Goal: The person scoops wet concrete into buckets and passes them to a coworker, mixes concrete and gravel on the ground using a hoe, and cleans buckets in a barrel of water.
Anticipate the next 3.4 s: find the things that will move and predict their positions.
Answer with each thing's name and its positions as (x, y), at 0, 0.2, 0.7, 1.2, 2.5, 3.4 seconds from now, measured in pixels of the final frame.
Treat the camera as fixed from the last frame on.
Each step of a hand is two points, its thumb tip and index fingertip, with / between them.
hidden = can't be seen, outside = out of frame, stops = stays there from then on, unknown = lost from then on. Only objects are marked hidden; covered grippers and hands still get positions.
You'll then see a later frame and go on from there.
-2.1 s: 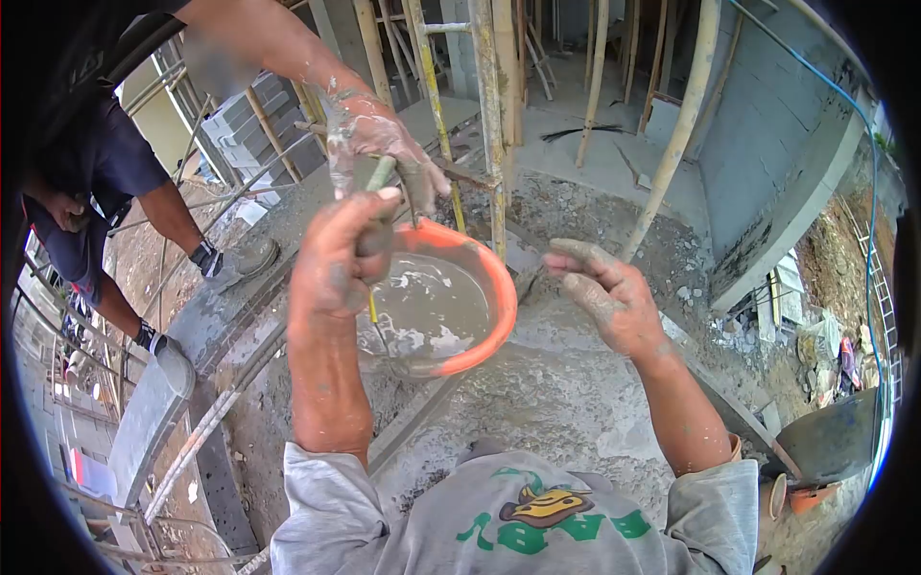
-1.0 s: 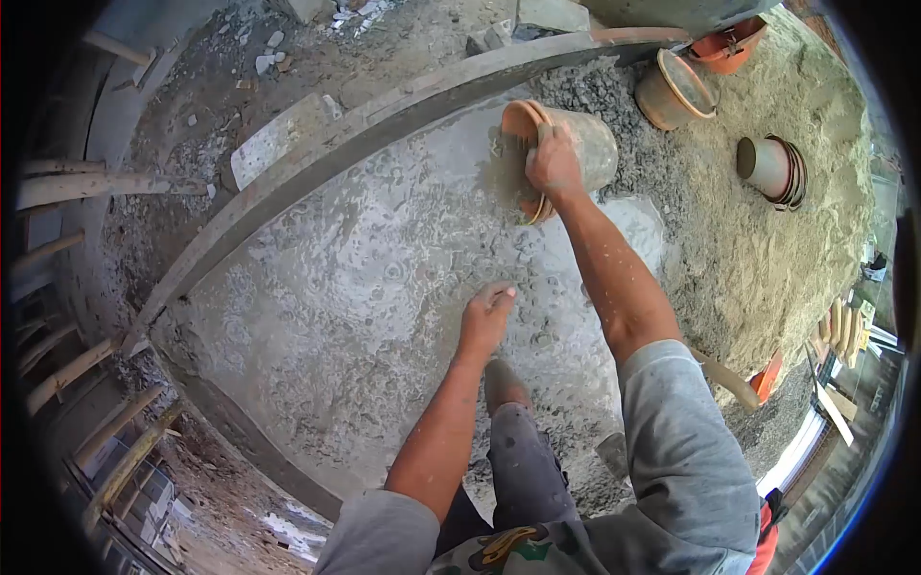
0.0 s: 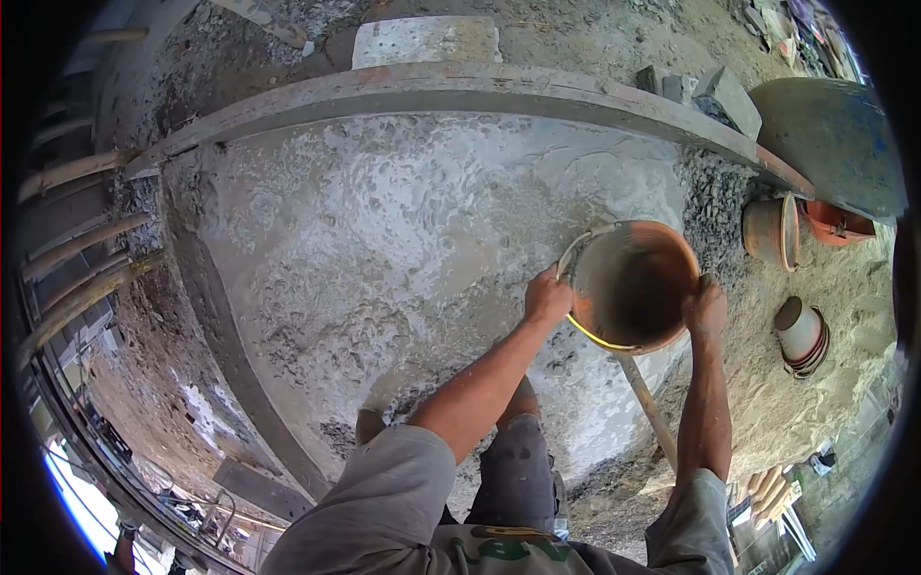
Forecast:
cement-stained orange bucket with yellow handle: (633, 286) (646, 308) (620, 280) (621, 277) (426, 232) (253, 347)
left hand: (567, 285)/(571, 272) (576, 318)/(589, 296) (590, 297)/(583, 293) (605, 275)/(592, 284) (386, 241)/(390, 239) (279, 412)/(291, 423)
right hand: (698, 298)/(703, 289) (699, 327)/(707, 322) (600, 316)/(607, 316) (603, 293)/(612, 295) (460, 252)/(484, 248) (298, 364)/(282, 329)

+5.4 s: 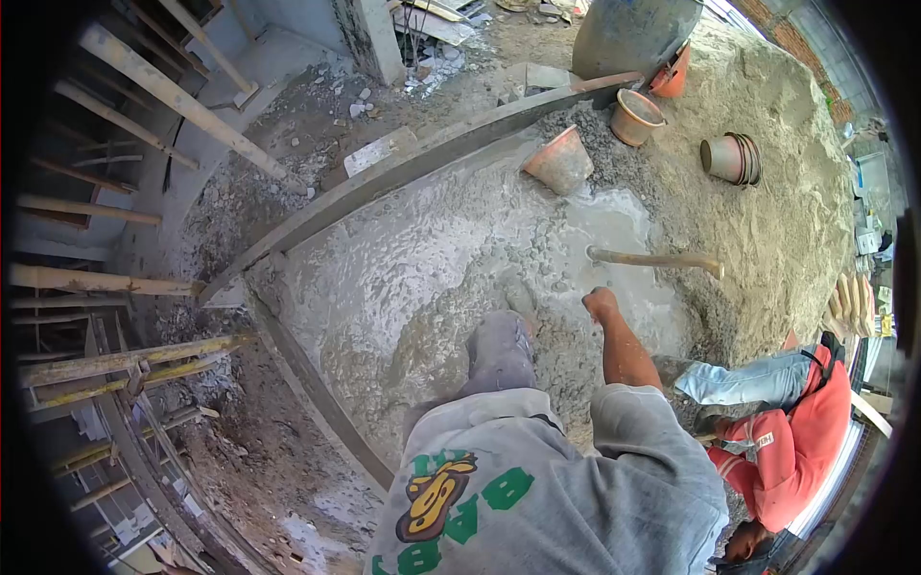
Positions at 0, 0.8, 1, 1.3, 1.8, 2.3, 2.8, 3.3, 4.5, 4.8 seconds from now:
cement-stained orange bucket with wire handle: (560, 161) (556, 175) (535, 209) (485, 276) (427, 334) (479, 333) (560, 257) (559, 268) (324, 435) (210, 565)
left hand: (163, 565)/(166, 571) (448, 298)/(438, 301) (447, 287)/(429, 275) (445, 333)/(435, 302) (435, 342)/(434, 355) (516, 332)/(520, 347) (540, 259)/(546, 274) (514, 326)/(518, 336) (236, 478)/(254, 470) unknown
right hand: (588, 300)/(590, 302) (547, 183)/(550, 184) (556, 202)/(556, 202) (499, 248)/(491, 235) (465, 363)/(478, 350) (517, 337)/(523, 336) (594, 263)/(597, 259) (562, 310)/(572, 289) (360, 435)/(366, 428) (277, 503)/(267, 478)

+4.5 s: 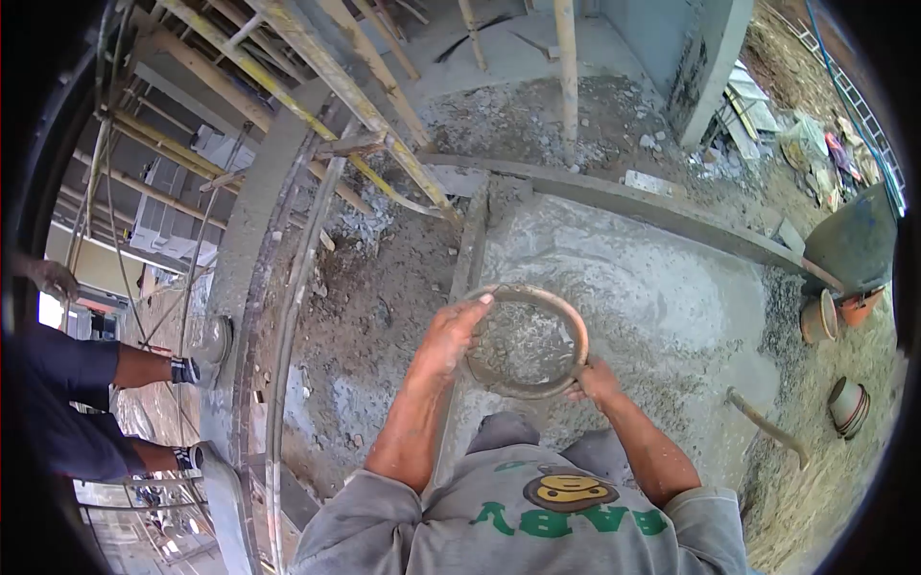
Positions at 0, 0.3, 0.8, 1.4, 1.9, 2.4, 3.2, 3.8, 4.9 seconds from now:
cement-stained orange bucket with wire handle: (524, 342) (325, 358) (243, 303) hidden hidden hidden hidden hidden hidden
left hand: (483, 297)/(490, 308) (186, 260)/(238, 272) (120, 230)/(129, 239) (418, 120)/(415, 107) (463, 306)/(459, 306) (579, 290)/(569, 287) (429, 355)/(428, 361) (513, 311)/(508, 317) (579, 282)/(572, 288)
right hand: (570, 366)/(568, 366) (519, 354)/(518, 325) (692, 428)/(698, 421) (545, 554)/(541, 551) (659, 517)/(660, 518) (563, 551)/(564, 551) (682, 413)/(690, 407) (644, 516)/(653, 512) (586, 538)/(589, 538)

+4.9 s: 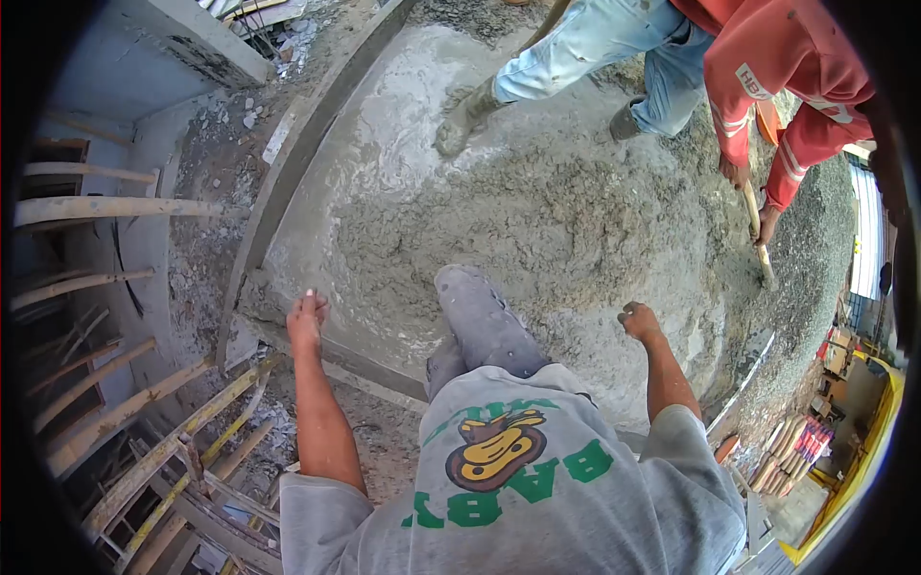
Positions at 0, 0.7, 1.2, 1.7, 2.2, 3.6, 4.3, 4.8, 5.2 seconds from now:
left hand: (311, 296)/(320, 299) (355, 421)/(363, 422) (343, 348)/(349, 352) (404, 288)/(406, 294) (357, 359)/(362, 363) (400, 269)/(400, 274) (368, 321)/(372, 326) (407, 325)/(407, 329) (413, 294)/(414, 298)
right hand: (623, 312)/(627, 304) (492, 266)/(488, 253) (621, 295)/(625, 286) (630, 391)/(629, 394) (657, 302)/(658, 291) (616, 427)/(613, 428) (663, 348)/(664, 339) (632, 368)/(630, 362) (653, 386)/(650, 383)

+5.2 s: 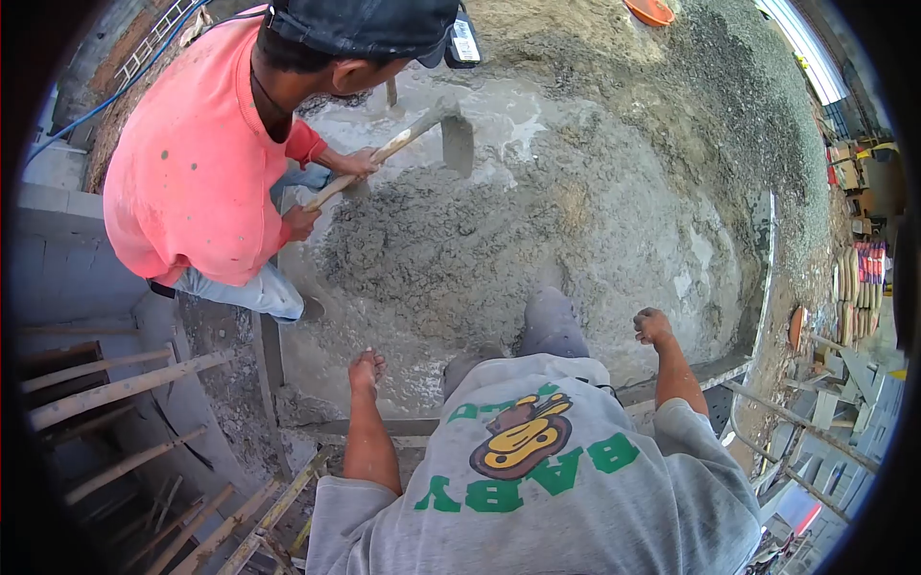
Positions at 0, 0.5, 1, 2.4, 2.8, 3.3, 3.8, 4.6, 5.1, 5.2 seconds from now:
left hand: (371, 349)/(377, 352) (422, 369)/(424, 373) (462, 380)/(465, 385) (602, 154)/(600, 165) (562, 180)/(557, 191) (592, 167)/(589, 179) (560, 103)/(562, 110) (422, 25)/(428, 34) outside outside
right hand: (637, 320)/(635, 318) (643, 292)/(639, 290) (671, 263)/(666, 261) (751, 231)/(748, 231) (725, 239)/(723, 244) (693, 69)/(690, 71) (622, 15)/(616, 15) outside (322, 25)/(321, 26) (323, 35)/(320, 37)

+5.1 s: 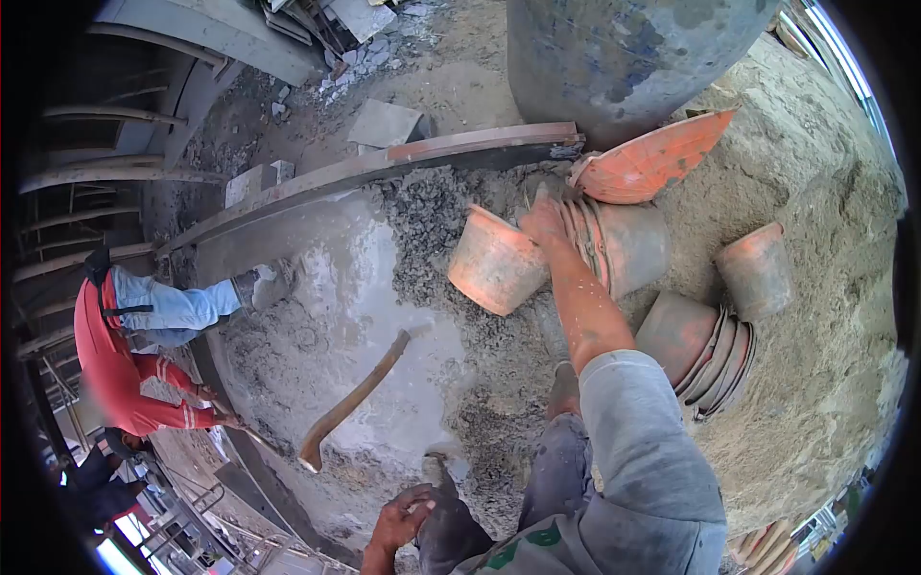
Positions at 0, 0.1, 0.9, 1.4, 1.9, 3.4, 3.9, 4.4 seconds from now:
faded orange bucket: (498, 260) (494, 260) (345, 443) hidden outside (648, 5) hidden hidden
left hand: (415, 493)/(414, 486) (407, 478)/(407, 470) (214, 438)/(238, 431) unknown
right hand: (526, 218)/(543, 200) (504, 220)/(519, 201) (347, 361)/(382, 325) unknown

